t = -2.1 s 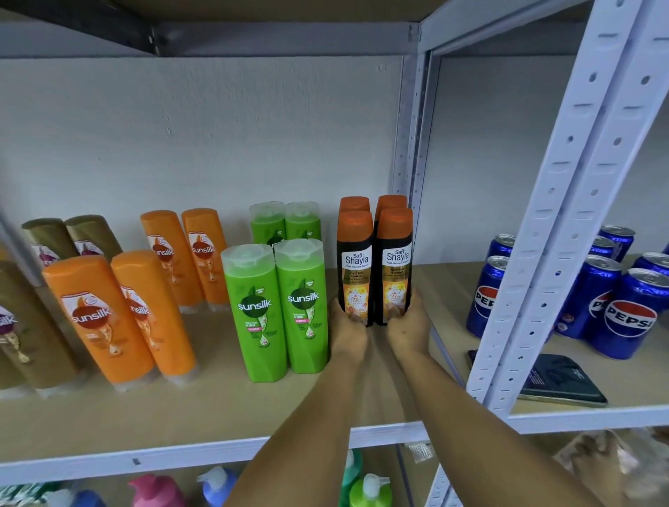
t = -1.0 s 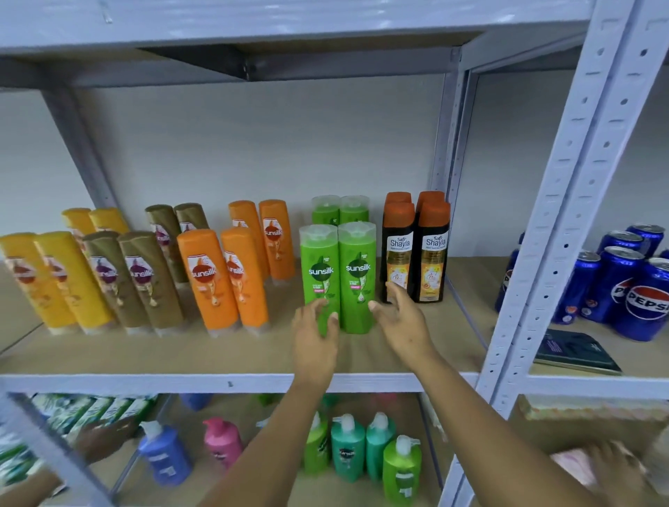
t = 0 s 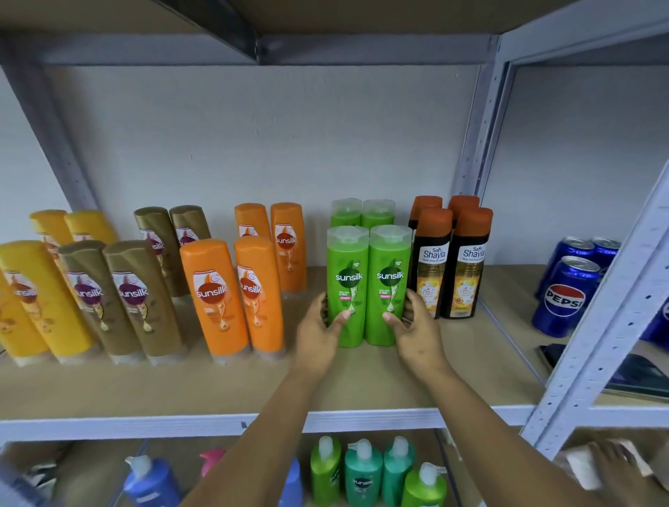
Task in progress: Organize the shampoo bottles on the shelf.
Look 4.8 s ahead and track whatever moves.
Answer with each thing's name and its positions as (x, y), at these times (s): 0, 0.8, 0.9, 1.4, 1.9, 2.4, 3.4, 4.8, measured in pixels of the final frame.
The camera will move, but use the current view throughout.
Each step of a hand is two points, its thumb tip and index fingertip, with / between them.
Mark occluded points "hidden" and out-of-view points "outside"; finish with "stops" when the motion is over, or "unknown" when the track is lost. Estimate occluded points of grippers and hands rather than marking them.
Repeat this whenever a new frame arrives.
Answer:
green Sunsilk bottle: (347, 286) (346, 272) (345, 271) (347, 266) stops
green Sunsilk bottle: (388, 285) (382, 271) (383, 270) (382, 266) stops
orange Sunsilk bottle: (216, 300) (216, 300) (216, 300) (216, 300) (216, 300) (216, 300) (214, 299) (243, 277)
orange Sunsilk bottle: (261, 297) (261, 297) (261, 297) (261, 297) (261, 297) (261, 297) (259, 295) (280, 277)
left hand: (350, 311)/(339, 293) (348, 295)/(336, 278) (349, 294)/(337, 278) (349, 290)/(337, 273) (349, 289)/(340, 271) (344, 309)/(332, 288) (216, 347)/(192, 319) (241, 308)/(236, 294)
right hand: (382, 314)/(396, 288) (377, 296)/(385, 275) (377, 295)/(385, 274) (377, 290)/(386, 270) (376, 288)/(384, 270) (373, 307)/(386, 286) (257, 341)/(276, 314) (270, 306)/(284, 286)

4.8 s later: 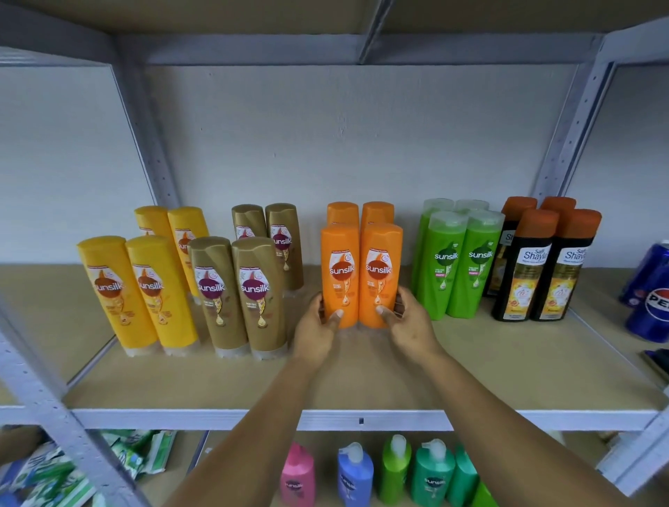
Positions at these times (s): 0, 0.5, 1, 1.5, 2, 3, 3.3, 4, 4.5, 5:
gold Sunsilk bottle: (218, 296) (218, 296) (218, 296) (218, 296) (218, 296) (218, 296) (216, 293) (232, 283) (239, 283) (238, 281)
gold Sunsilk bottle: (260, 297) (260, 297) (260, 297) (260, 297) (260, 297) (260, 297) (260, 294) (266, 289) (275, 286) (274, 282)
left hand: (347, 305)/(331, 291) (350, 297)/(336, 281) (349, 292)/(334, 278) (352, 288)/(335, 277) (344, 320)/(327, 295) (221, 356)/(200, 327) (222, 335)/(206, 305) (235, 323)/(229, 307) (239, 316)/(236, 298) (241, 311)/(234, 293)
right hand: (374, 304)/(382, 284) (376, 296)/(387, 278) (379, 292)/(385, 274) (376, 290)/(384, 273) (369, 317)/(386, 299) (266, 355)/(291, 328) (254, 336)/(266, 312) (264, 326)/(272, 304) (271, 322)/(280, 295) (268, 315)/(277, 293)

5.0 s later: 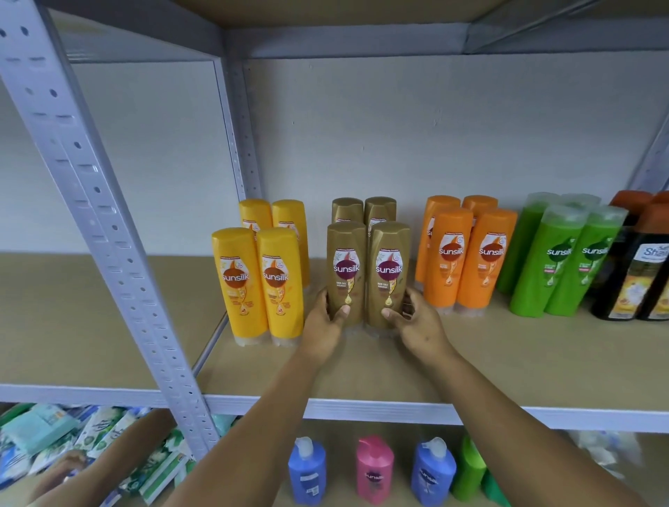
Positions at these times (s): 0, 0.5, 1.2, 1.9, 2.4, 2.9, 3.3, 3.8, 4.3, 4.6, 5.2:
gold Sunsilk bottle: (346, 274) (346, 269) (347, 262) stops
gold Sunsilk bottle: (388, 276) (385, 270) (383, 262) stops
yellow Sunsilk bottle: (240, 285) (240, 285) (240, 285) (240, 285) (240, 285) (240, 285) (240, 283) (246, 280) (249, 270) (251, 265) (254, 262)
yellow Sunsilk bottle: (281, 285) (281, 285) (281, 285) (281, 285) (281, 285) (281, 285) (281, 283) (287, 281) (289, 272) (289, 269) (289, 265)
left hand: (350, 304)/(336, 286) (346, 297)/(325, 280) (348, 288)/(330, 273) (348, 284)/(336, 270) (346, 307)/(332, 283) (260, 338)/(241, 314) (246, 312)/(224, 296) (246, 306)/(233, 295) (250, 296)/(244, 284) (252, 289)/(243, 280) (253, 285)/(243, 278)
right hand: (381, 308)/(388, 287) (378, 299)/(385, 279) (377, 289)/(387, 273) (376, 286)/(385, 271) (372, 309)/(378, 288) (302, 336)/(318, 306) (272, 322)/(293, 294) (279, 313)/(296, 288) (282, 303)/(296, 279) (283, 298)/(295, 276) (283, 294)/(297, 272)

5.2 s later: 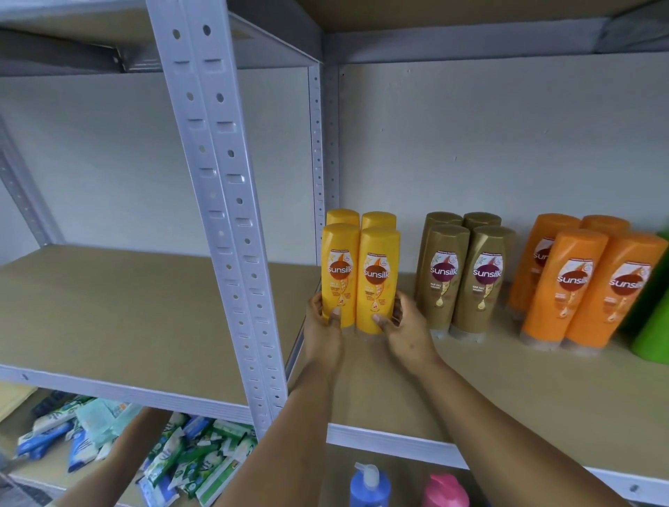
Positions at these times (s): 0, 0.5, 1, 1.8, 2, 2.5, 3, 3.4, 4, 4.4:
left hand: (341, 301)/(327, 291) (347, 293)/(335, 284) (343, 292)/(328, 283) (344, 294)/(329, 285) (351, 290)/(333, 280) (352, 288)/(332, 281) (352, 331)/(330, 303) (392, 393)/(368, 355) outside outside
right hand: (371, 313)/(384, 289) (371, 309)/(385, 286) (373, 311)/(384, 290) (372, 310)/(383, 290) (372, 309)/(382, 290) (374, 308)/(384, 289) (381, 338)/(395, 312) (428, 401)/(438, 363) outside outside

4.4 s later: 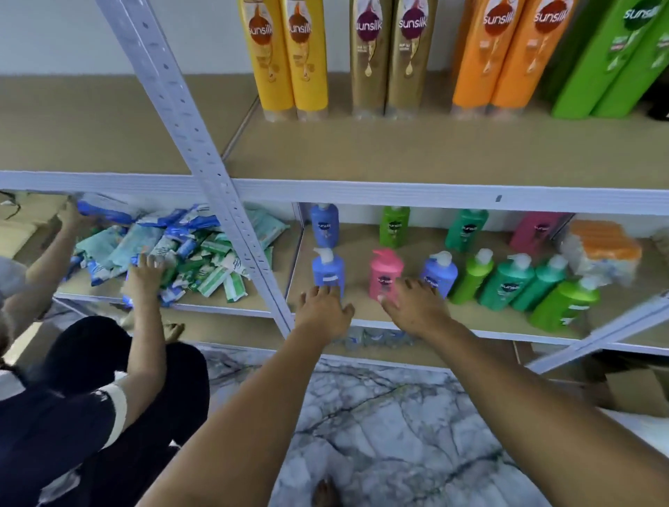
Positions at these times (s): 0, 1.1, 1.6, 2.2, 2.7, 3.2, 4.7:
left hand: (350, 304)/(335, 286) (334, 279)/(317, 261) (339, 286)/(325, 274) (335, 285)/(327, 273) (338, 288)/(322, 274) (346, 285)/(314, 270) (335, 283)/(323, 268)
right hand: (381, 297)/(395, 284) (376, 279)/(392, 260) (376, 285)/(401, 262) (374, 289)/(387, 272) stops

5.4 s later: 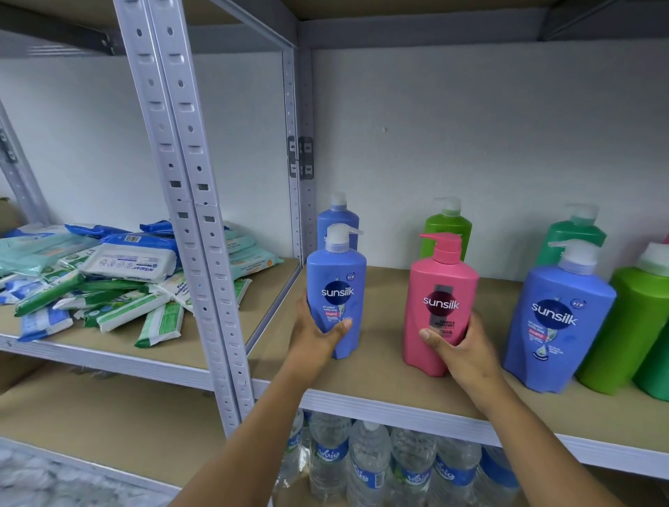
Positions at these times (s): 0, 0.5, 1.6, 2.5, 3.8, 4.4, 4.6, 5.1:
blue Sunsilk pump bottle: (336, 297) (331, 294) (335, 274) (336, 250) stops
pink Sunsilk pump bottle: (440, 308) (439, 308) (436, 291) (435, 299) (329, 321) (307, 318) (331, 326) (475, 327)
blue Sunsilk pump bottle: (556, 322) (556, 322) (556, 322) (556, 322) (406, 312) (369, 301) (373, 293) (373, 293)
left hand: (353, 320)/(329, 293) (343, 324)/(306, 299) (344, 298)/(328, 271) (444, 329)/(414, 294) (337, 337)/(328, 312) (317, 335)/(300, 309) (345, 349)/(322, 324) (497, 357)/(466, 328)
right hand: (419, 332)/(442, 306) (418, 331)/(440, 306) (417, 312)/(439, 288) (464, 324)/(481, 300) (394, 332)/(409, 305) (365, 319)/(379, 293) (441, 335)/(451, 312) (628, 324)/(668, 308)

